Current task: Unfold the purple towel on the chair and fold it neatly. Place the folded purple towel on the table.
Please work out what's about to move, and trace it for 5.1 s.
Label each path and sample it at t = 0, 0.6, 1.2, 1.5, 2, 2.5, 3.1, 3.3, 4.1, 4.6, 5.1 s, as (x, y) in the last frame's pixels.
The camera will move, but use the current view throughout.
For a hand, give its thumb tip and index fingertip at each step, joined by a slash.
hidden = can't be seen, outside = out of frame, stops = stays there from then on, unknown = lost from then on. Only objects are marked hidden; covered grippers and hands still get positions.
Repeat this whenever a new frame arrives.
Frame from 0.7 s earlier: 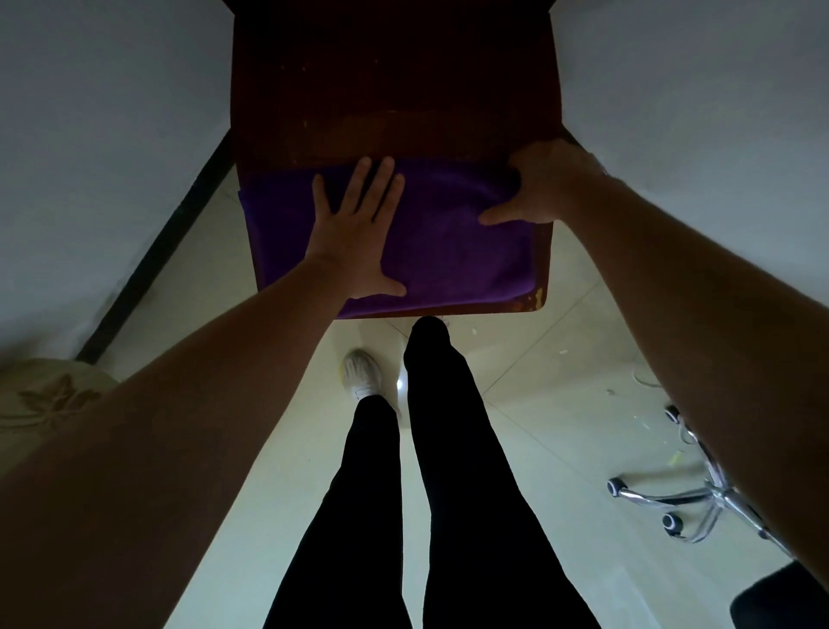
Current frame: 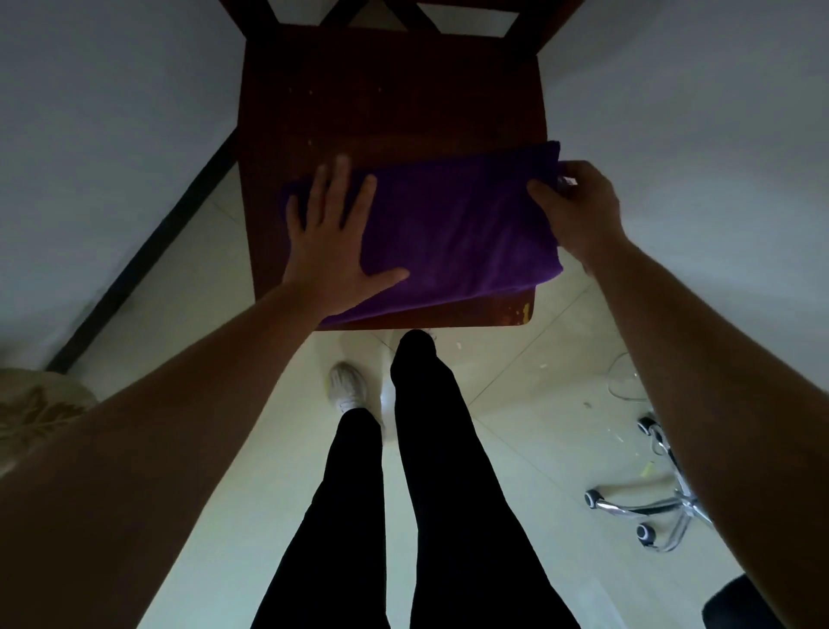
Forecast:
purple towel: (425, 233) (347, 245) (356, 243) (361, 250) (497, 444) hidden outside outside outside outside outside
left hand: (408, 272)/(366, 177) (222, 211)/(255, 230) (337, 252)/(297, 223) (337, 258)/(325, 225) (360, 456)/(346, 188) unknown
right hand: (532, 181)/(549, 166) (308, 231)/(319, 220) (387, 244)/(417, 188) (403, 266)/(400, 227) (693, 549)/(729, 298) unknown

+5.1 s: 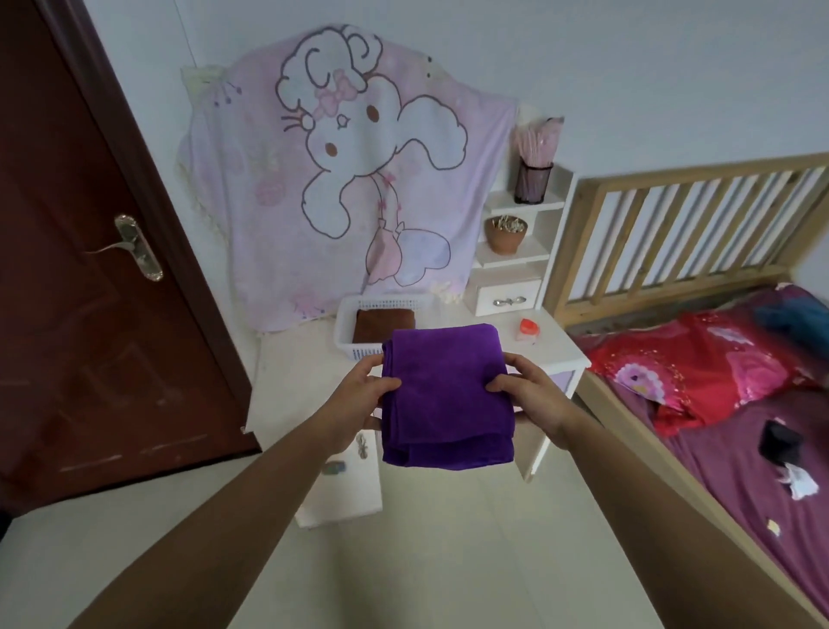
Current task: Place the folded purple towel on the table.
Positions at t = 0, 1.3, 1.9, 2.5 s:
purple towel: (447, 396) (385, 313) (385, 317) (386, 323)
left hand: (397, 381)/(398, 360) (363, 305)/(361, 304) (373, 333)/(378, 304) (373, 341)/(376, 309)
right hand: (489, 384)/(486, 357) (408, 310)/(410, 305) (399, 333)/(398, 299) (397, 341)/(399, 306)

